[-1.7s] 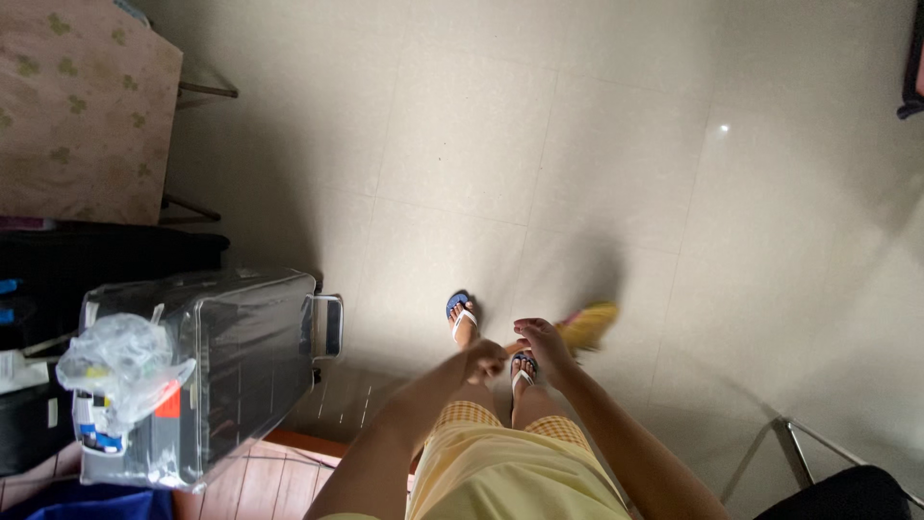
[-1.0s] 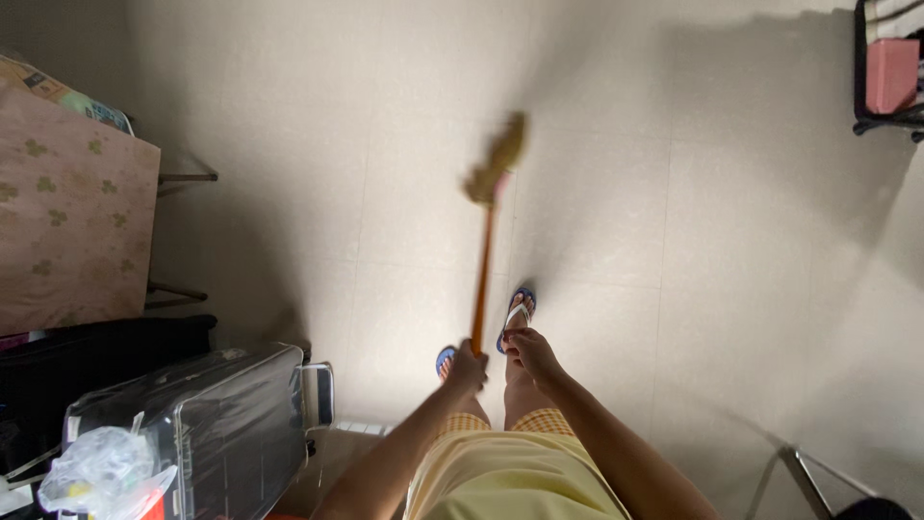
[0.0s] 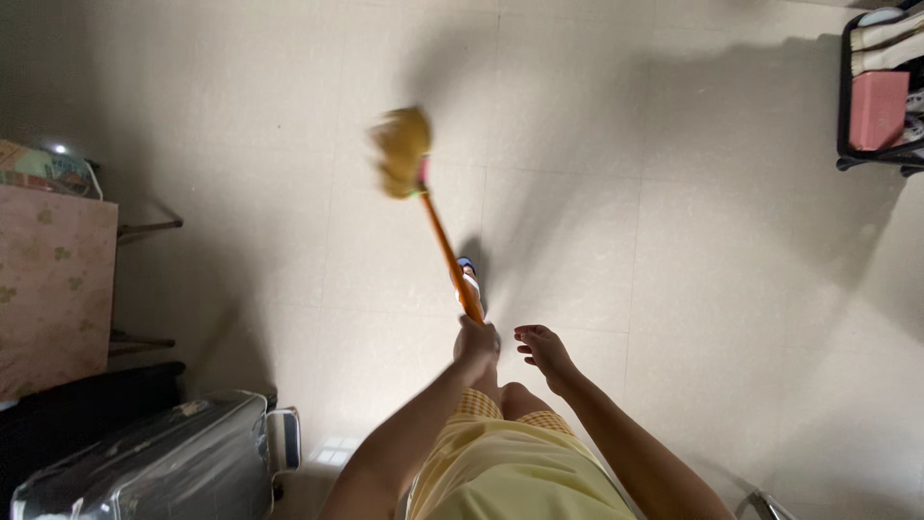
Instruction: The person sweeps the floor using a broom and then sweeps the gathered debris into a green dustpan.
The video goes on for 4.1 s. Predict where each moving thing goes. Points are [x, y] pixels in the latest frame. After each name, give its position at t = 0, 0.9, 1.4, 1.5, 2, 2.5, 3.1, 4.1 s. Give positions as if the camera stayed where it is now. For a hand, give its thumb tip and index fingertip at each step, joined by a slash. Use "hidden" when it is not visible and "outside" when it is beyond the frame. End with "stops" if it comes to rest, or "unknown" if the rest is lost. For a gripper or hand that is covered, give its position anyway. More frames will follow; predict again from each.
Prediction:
straw broom with orange handle: [429, 205] [378, 140] [603, 42] [616, 54] [451, 15] outside outside outside
left hand: [487, 325]/[475, 322] [424, 196]/[424, 203] [555, 132]/[557, 135] [569, 129]/[571, 126] [508, 54]/[508, 69] [566, 0]/[566, 13] outside outside
right hand: [525, 336]/[517, 333] [518, 190]/[510, 190] [561, 109]/[551, 115] [578, 86]/[568, 93] outside/[612, 8] outside outside outside

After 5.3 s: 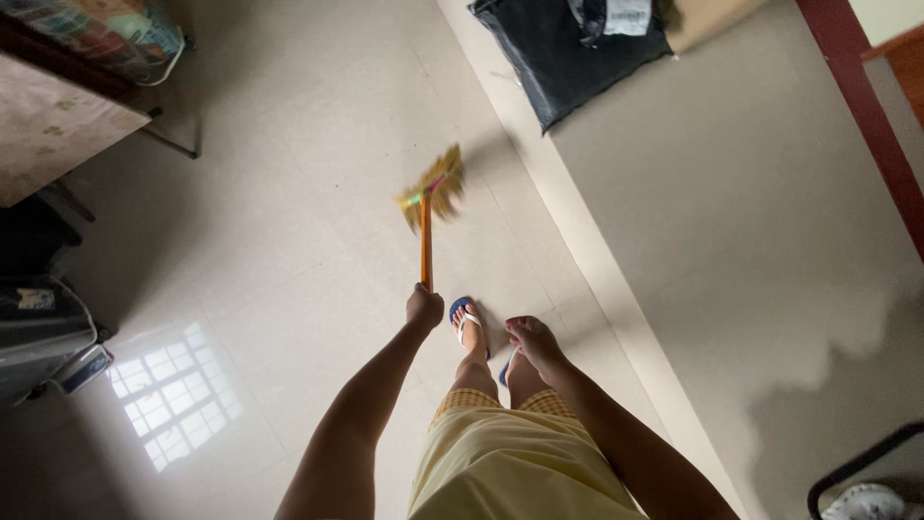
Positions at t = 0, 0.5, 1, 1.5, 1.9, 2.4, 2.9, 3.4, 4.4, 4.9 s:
straw broom with orange handle: [426, 211] [526, 240] [388, 103] [252, 355] [314, 358] [195, 301] [132, 512] [133, 266] [45, 330] outside
left hand: [435, 293]/[427, 294] [488, 284]/[487, 295] [425, 183]/[427, 188] [354, 360]/[361, 360] [367, 339]/[373, 338] [270, 388]/[276, 383] [210, 462]/[215, 459] [181, 325]/[180, 329] [91, 365]/[99, 365] outside
right hand: [513, 326]/[507, 326] [487, 251]/[483, 257] [497, 183]/[492, 187] [376, 230]/[375, 235] [364, 278]/[366, 283] [292, 331]/[295, 334] [221, 329]/[226, 332] [119, 293]/[130, 297] outside/[4, 347] outside

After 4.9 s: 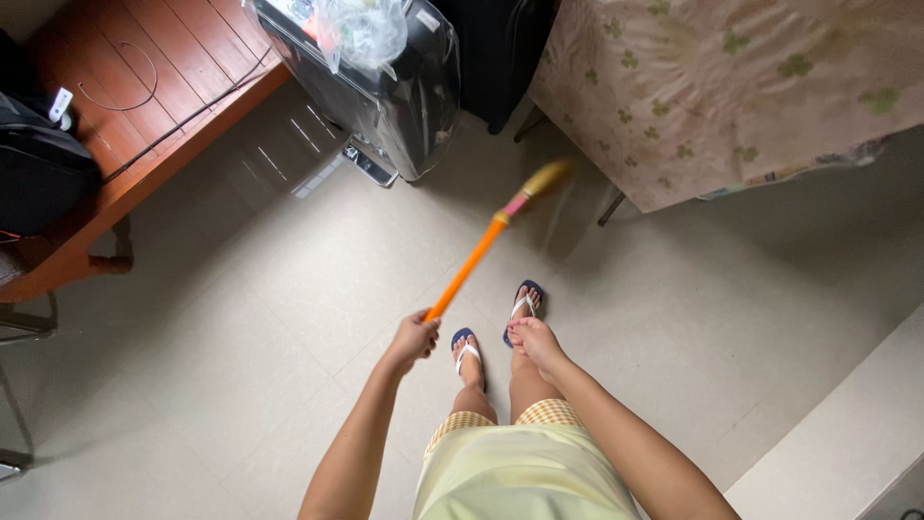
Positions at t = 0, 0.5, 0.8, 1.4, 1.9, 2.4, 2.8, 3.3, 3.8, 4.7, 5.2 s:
straw broom with orange handle: [494, 230] [522, 199] [606, 182] [626, 192] [664, 180] [802, 224] [787, 271] [787, 385] [770, 304] [745, 456] outside
left hand: [438, 319]/[442, 314] [515, 261]/[515, 264] [542, 237]/[542, 241] [567, 215]/[564, 219] [602, 218]/[602, 224] [712, 247]/[710, 252] [745, 261]/[744, 255] [764, 286]/[751, 290] [754, 256]/[744, 258] [726, 390]/[728, 389] [845, 409]/[839, 403]
right hand: [515, 327]/[508, 326] [593, 250]/[583, 250] [617, 232]/[607, 233] [630, 224]/[622, 226] [644, 256]/[637, 254] [727, 302]/[720, 296] [756, 339]/[745, 333] [762, 321]/[756, 315] [766, 336]/[757, 330] [784, 452]/[775, 442] [794, 490]/[786, 477]

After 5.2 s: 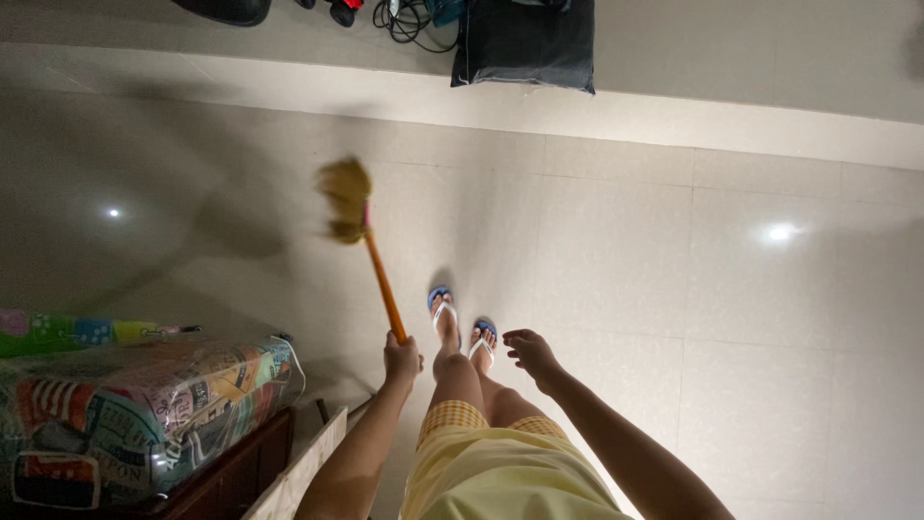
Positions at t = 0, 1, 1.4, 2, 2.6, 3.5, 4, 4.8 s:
straw broom with orange handle: [370, 241] [286, 173] [434, 106] [389, 93] [344, 52] [184, 41] [125, 50] [69, 110]
left hand: [413, 338]/[409, 335] [331, 225]/[335, 232] [418, 198]/[422, 199] [391, 126]/[395, 132] [361, 131]/[364, 133] [225, 105]/[235, 103] [197, 61]/[204, 69] [136, 125]/[149, 132]
right hand: [512, 340]/[504, 338] [453, 225]/[447, 226] [457, 169]/[451, 174] [490, 79]/[487, 88] [359, 58]/[357, 68] [210, 36]/[214, 45] outside [85, 39]/[91, 48]

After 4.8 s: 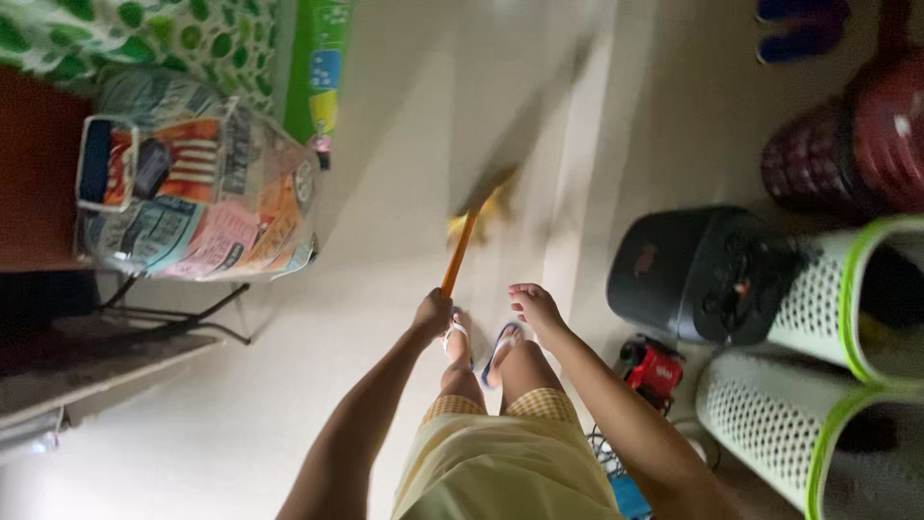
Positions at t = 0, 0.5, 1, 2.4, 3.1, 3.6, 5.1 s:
straw broom with orange handle: [471, 221] [341, 257] [467, 219] [453, 117] [491, 31] [539, 126] outside
left hand: [449, 295]/[446, 296] [420, 339]/[417, 336] [490, 263]/[493, 266] [374, 184]/[382, 189] [455, 137]/[452, 130] [517, 119]/[516, 130] outside
right hand: [516, 297]/[511, 293] [497, 244]/[490, 247] [513, 218]/[514, 224] [459, 161]/[456, 164] [539, 134]/[535, 138] [566, 84]/[562, 92] outside

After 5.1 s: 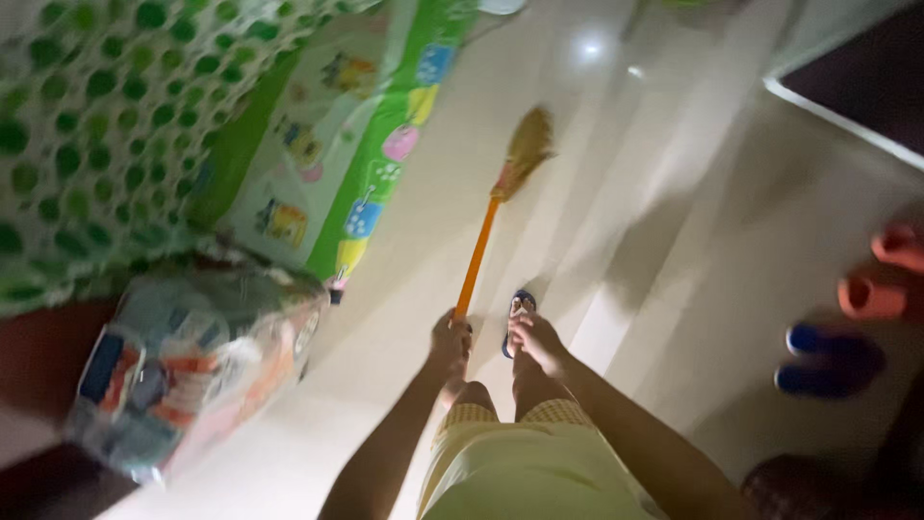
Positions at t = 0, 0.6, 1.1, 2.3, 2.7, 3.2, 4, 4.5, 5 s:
straw broom with orange handle: [494, 205] [417, 282] [492, 164] [424, 68] outside [507, 23] [462, 156] [596, 32] [594, 165]
left hand: [453, 310]/[464, 323] [461, 302]/[462, 308] [457, 283]/[456, 274] [423, 137]/[422, 139] [433, 63]/[437, 64] [444, 44]/[442, 46] [433, 116]/[431, 121] [492, 44]/[503, 40] [544, 143]/[541, 143]
right hand: [513, 326]/[508, 324] [539, 292]/[536, 293] [543, 258]/[538, 260] [486, 118]/[483, 126] [515, 48]/[510, 59] [508, 74]/[502, 80] [475, 152]/[474, 146] [508, 114]/[502, 114] [600, 121]/[590, 124]

